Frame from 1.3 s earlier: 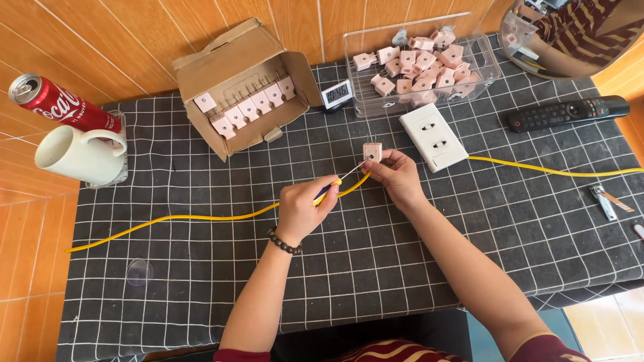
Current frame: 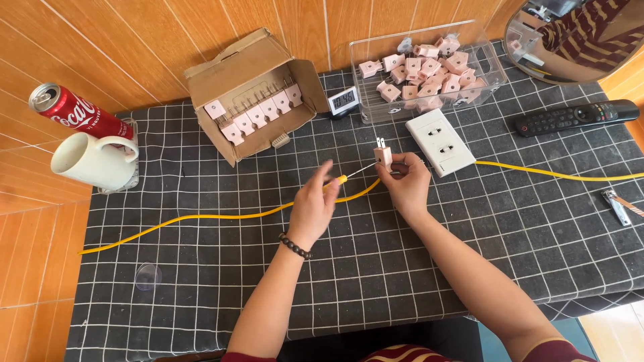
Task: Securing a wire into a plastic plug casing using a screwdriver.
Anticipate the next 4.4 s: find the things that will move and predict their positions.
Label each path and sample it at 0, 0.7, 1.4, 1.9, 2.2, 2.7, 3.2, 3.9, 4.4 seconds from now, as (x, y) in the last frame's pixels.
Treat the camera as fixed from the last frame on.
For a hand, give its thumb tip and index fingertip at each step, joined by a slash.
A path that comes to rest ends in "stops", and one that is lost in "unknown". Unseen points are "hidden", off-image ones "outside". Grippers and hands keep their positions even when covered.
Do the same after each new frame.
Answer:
yellow and blue screwdriver: (344, 178) (346, 177) (344, 178) (344, 181) (343, 178) (341, 179) (328, 170) (310, 170) (310, 170)
pink plastic plug: (383, 156) (383, 156) (381, 157) (379, 159) (381, 159) (380, 158) (375, 160) (387, 158) (373, 193)
yellow electrical wire: (236, 217) (238, 217) (237, 218) (237, 218) (238, 220) (237, 219) (237, 222) (239, 223) (227, 240)
left hand: (335, 181)/(330, 163) (338, 183)/(344, 175) (342, 183)/(344, 172) (344, 184)/(348, 176) (338, 185)/(346, 179) (337, 179)/(336, 174) (318, 178)/(326, 179) (391, 237)/(397, 240) (371, 200)/(370, 177)
right hand: (376, 168)/(390, 159) (375, 169)/(388, 160) (375, 168)/(388, 159) (374, 171)/(385, 161) (374, 170)/(386, 161) (374, 168)/(386, 160) (370, 168)/(380, 162) (395, 159)/(375, 140) (369, 173)/(368, 187)

